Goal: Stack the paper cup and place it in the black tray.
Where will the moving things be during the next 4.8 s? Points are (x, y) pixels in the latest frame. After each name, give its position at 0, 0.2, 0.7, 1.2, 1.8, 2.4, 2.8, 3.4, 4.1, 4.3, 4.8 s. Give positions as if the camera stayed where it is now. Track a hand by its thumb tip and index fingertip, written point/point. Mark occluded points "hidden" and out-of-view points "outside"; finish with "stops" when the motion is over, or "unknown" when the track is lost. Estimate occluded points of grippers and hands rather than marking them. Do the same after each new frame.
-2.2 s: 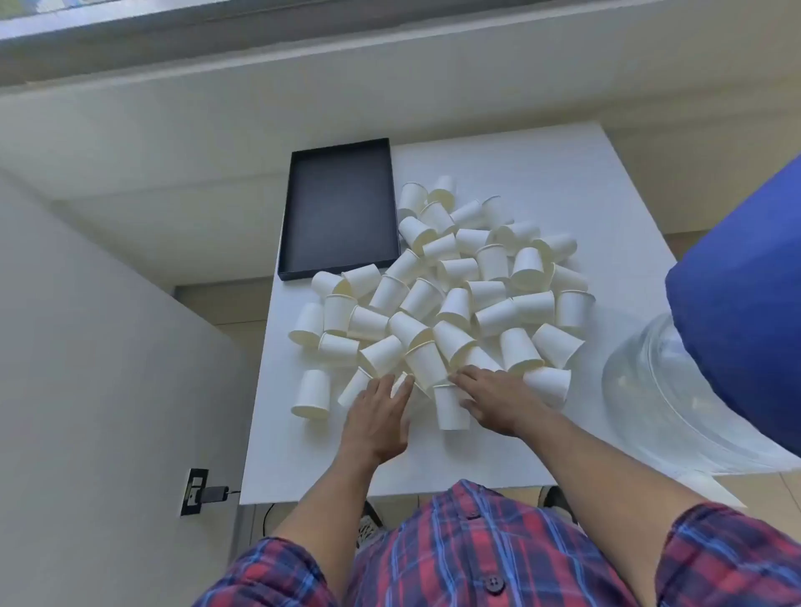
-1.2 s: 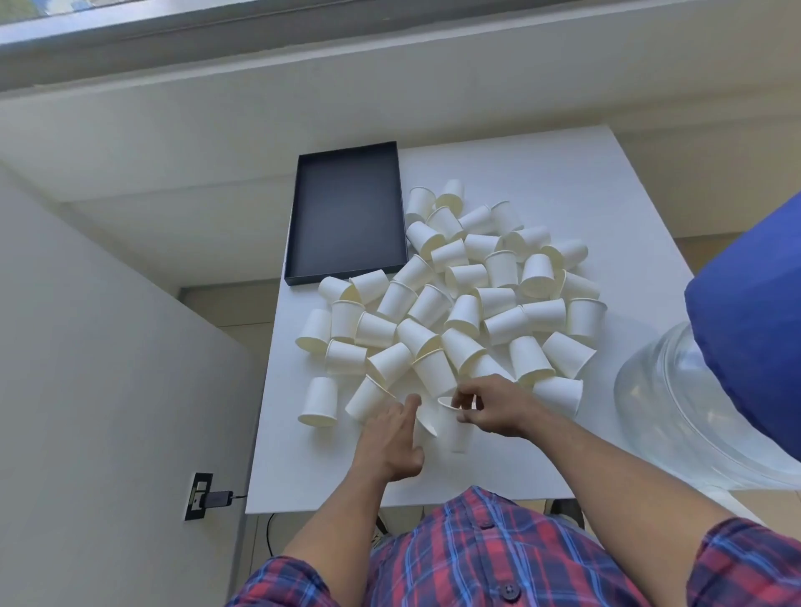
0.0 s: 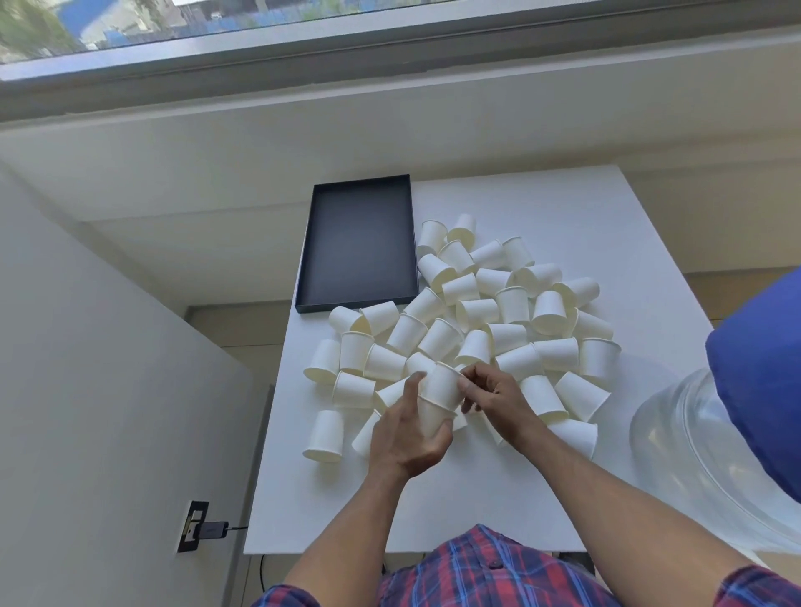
white paper cup: (433, 417) (432, 404) (411, 343) (407, 278) (394, 277) stops
white paper cup: (367, 434) (367, 434) (367, 434) (367, 434) (367, 434) (367, 434) (367, 434) (385, 443) (408, 454) (410, 465) (412, 420)
white paper cup: (458, 421) (458, 421) (458, 421) (458, 421) (458, 421) (458, 421) (458, 421) (434, 415) (441, 438) (437, 408) (426, 393)
left hand: (447, 420)/(424, 373) (446, 407)/(427, 363) (416, 330)/(403, 331) (389, 276)/(391, 290) (384, 287)/(392, 270) (390, 290)/(390, 279) (395, 352)/(399, 346) (398, 442)/(382, 409) (414, 468)/(402, 436) (416, 466)/(407, 437) (421, 417)/(410, 402)
right hand: (460, 382)/(459, 392) (451, 388)/(438, 384) (423, 341)/(424, 315) (396, 283)/(417, 270) (394, 280)/(396, 261) (412, 287)/(410, 279) (447, 350)/(436, 338) (453, 419)/(439, 398) (444, 415)/(436, 403) (451, 391)/(441, 380) (436, 382)/(419, 376)

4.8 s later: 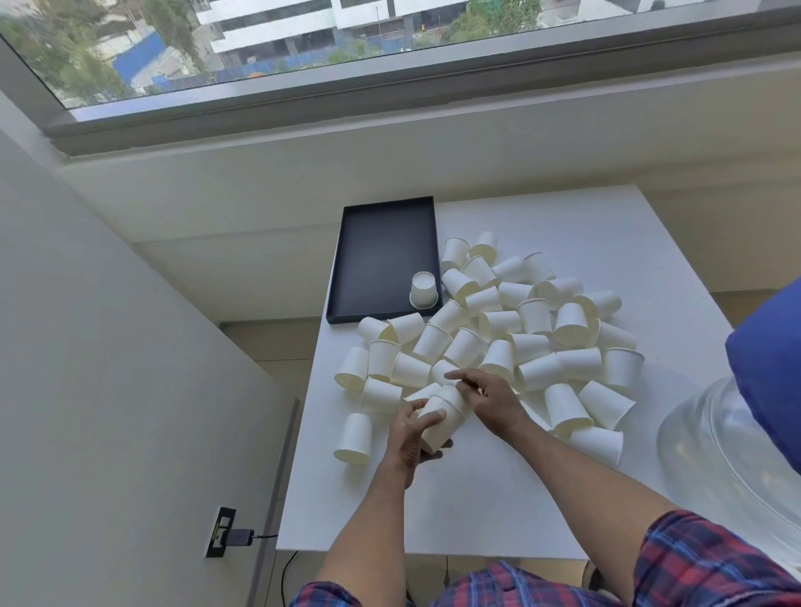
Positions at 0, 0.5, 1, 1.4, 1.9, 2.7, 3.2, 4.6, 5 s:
white paper cup: (439, 421) (434, 402) (403, 329) (398, 298) (387, 288) (395, 288) stops
white paper cup: (422, 394) (422, 394) (422, 394) (422, 394) (422, 394) (422, 394) (422, 394) (422, 394) (423, 414)
left hand: (448, 417)/(437, 405) (441, 387)/(438, 388) (398, 311)/(401, 323) (397, 285)/(407, 290) (383, 269)/(388, 294) (385, 297)/(392, 287) (390, 308)/(400, 273) (367, 356)/(357, 340) (361, 397)/(325, 394)
right hand: (462, 386)/(445, 379) (448, 376)/(437, 369) (406, 356)/(412, 317) (397, 312)/(398, 278) (384, 291)/(388, 265) (415, 291)/(399, 283) (425, 301)/(416, 290) (434, 375)/(420, 370) (447, 408)/(422, 396)

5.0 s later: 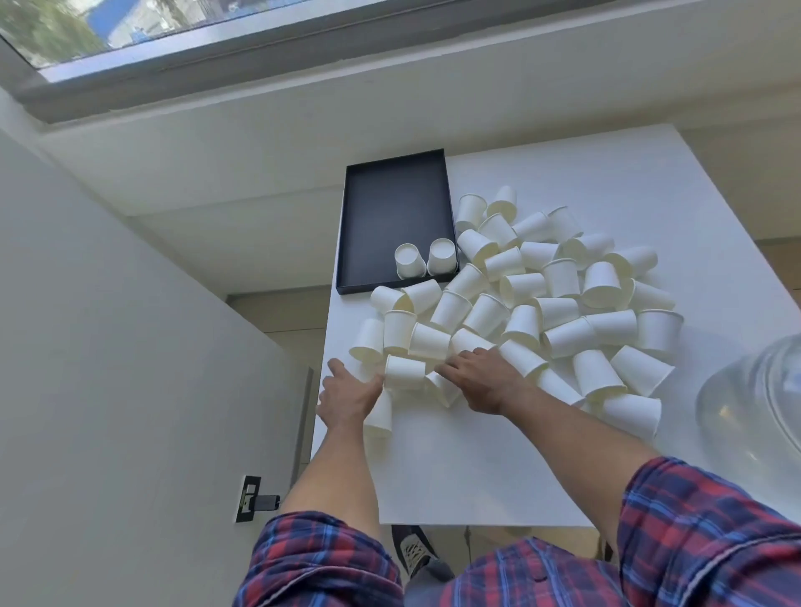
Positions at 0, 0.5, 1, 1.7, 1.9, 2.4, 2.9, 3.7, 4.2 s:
white paper cup: (379, 414) (387, 417) (390, 410) (385, 360) (389, 341) (385, 285) (369, 254) stops
white paper cup: (444, 387) (447, 416) (433, 381) (402, 338) hidden hidden hidden hidden hidden
left hand: (379, 373)/(341, 371) (391, 412)/(366, 399) (383, 392)/(387, 402) (382, 341)/(397, 344) (383, 329)/(403, 335) (378, 289)/(386, 289) (373, 255)/(368, 253) (372, 264)/(375, 258) (361, 272)/(363, 274)
right hand: (470, 381)/(443, 369) (461, 429)/(434, 392) (436, 407)/(416, 356) (404, 350)/(396, 317) (407, 330)/(396, 312) (407, 295)/(405, 279) (387, 264)/(372, 249) (391, 274)/(381, 261) (390, 272)/(384, 264)

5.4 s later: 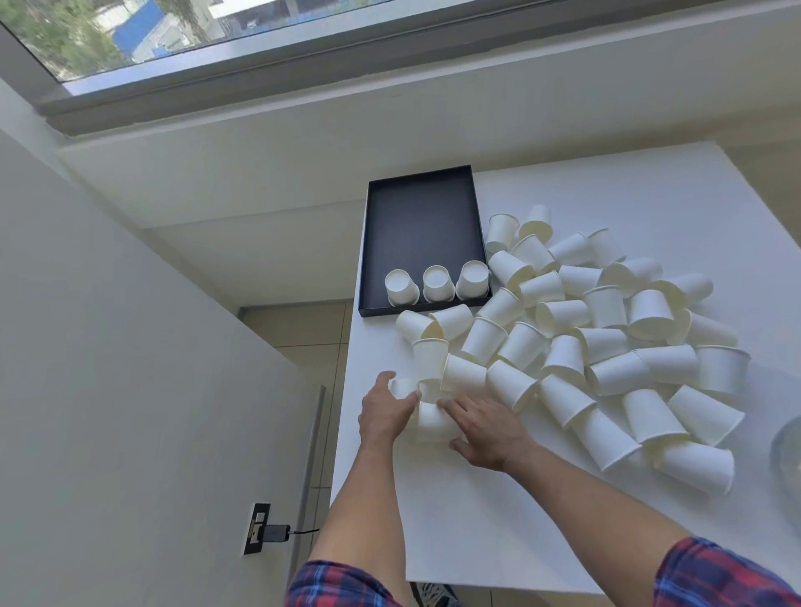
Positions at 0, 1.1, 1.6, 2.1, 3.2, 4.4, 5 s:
white paper cup: (403, 389) (401, 397) (420, 390) (426, 376) (372, 296) (375, 282) (375, 281)
white paper cup: (436, 421) (456, 394) (451, 367) (455, 360) hidden hidden hidden
left hand: (417, 391)/(396, 375) (386, 385)/(392, 388) (413, 378)/(424, 379) (416, 362)/(434, 369) (366, 286)/(367, 292) (364, 282)/(365, 280) (374, 282)/(367, 271)
right hand: (450, 442)/(441, 402) (447, 426)/(457, 370) (441, 384)/(466, 340) (456, 374)/(445, 365) (417, 303)/(418, 289) (425, 303)/(409, 291) (424, 300)/(403, 284)

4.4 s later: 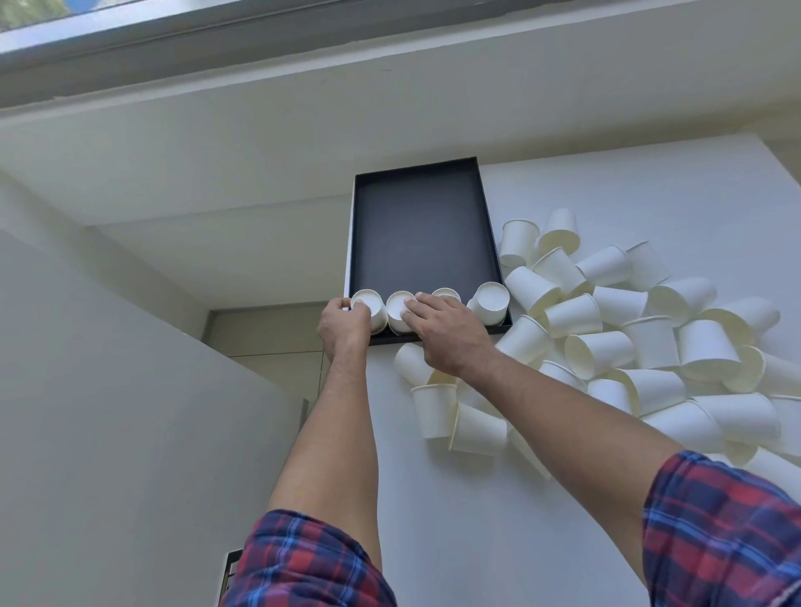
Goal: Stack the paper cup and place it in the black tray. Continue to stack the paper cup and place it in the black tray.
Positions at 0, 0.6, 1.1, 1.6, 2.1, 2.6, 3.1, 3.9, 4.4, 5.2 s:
white paper cup: (434, 411) (434, 411) (434, 411) (434, 411) (434, 411) (446, 404) (443, 439) (436, 468) (455, 455) (493, 342)
white paper cup: (478, 429) (478, 429) (478, 429) (478, 429) (478, 429) (474, 433) (479, 465) (490, 428) (480, 404) hidden
left hand: (355, 307)/(357, 304) (368, 307)/(358, 293) (375, 320)/(363, 289) (404, 310)/(395, 292) (408, 327)/(399, 304) (446, 404)/(426, 390) (458, 443)/(427, 410) (430, 457)/(441, 429) (453, 437)/(465, 412) (468, 318)/(467, 330)
right hand: (433, 336)/(412, 319) (431, 331)/(405, 310) (479, 307)/(489, 276) (493, 304)/(492, 277) (516, 320)/(508, 297) (474, 452)/(469, 418) (471, 486)/(470, 441) (512, 393)/(523, 412) (507, 384)/(510, 406) (481, 375)/(500, 329)

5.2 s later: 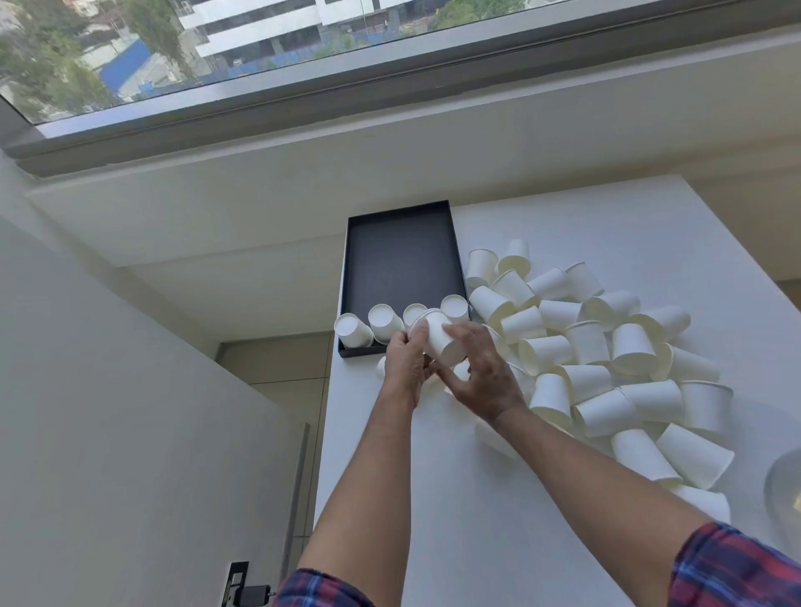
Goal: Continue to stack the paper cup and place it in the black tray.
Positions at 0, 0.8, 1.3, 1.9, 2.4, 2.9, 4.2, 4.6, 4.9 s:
white paper cup: (442, 338) (440, 276) (435, 283) stops
white paper cup: (435, 359) (435, 359) (435, 359) (435, 359) (444, 355) (445, 374) (408, 465) (372, 467) (370, 447)
white paper cup: (496, 437) (496, 437) (496, 437) (496, 437) (491, 427) (488, 449) (468, 465) (444, 486) (444, 480)
white paper cup: (397, 371) (397, 371) (397, 371) (397, 371) (397, 371) (397, 371) (397, 371) (397, 371) (350, 409)
left hand: (425, 323)/(427, 333) (415, 297)/(421, 292) (419, 315)/(417, 307) (414, 330)/(419, 319) (444, 374)/(441, 359) (449, 389)/(438, 363) (399, 455)/(397, 447) (358, 454)/(319, 440) (357, 427)/(348, 406)
right hand: (435, 365)/(448, 329) (443, 279)/(445, 254) (452, 280)/(443, 279) (482, 293)/(474, 285) (488, 409)/(489, 394) (486, 477)/(485, 438) (448, 464)/(463, 422) (421, 496)/(435, 447) (422, 493)/(434, 444)

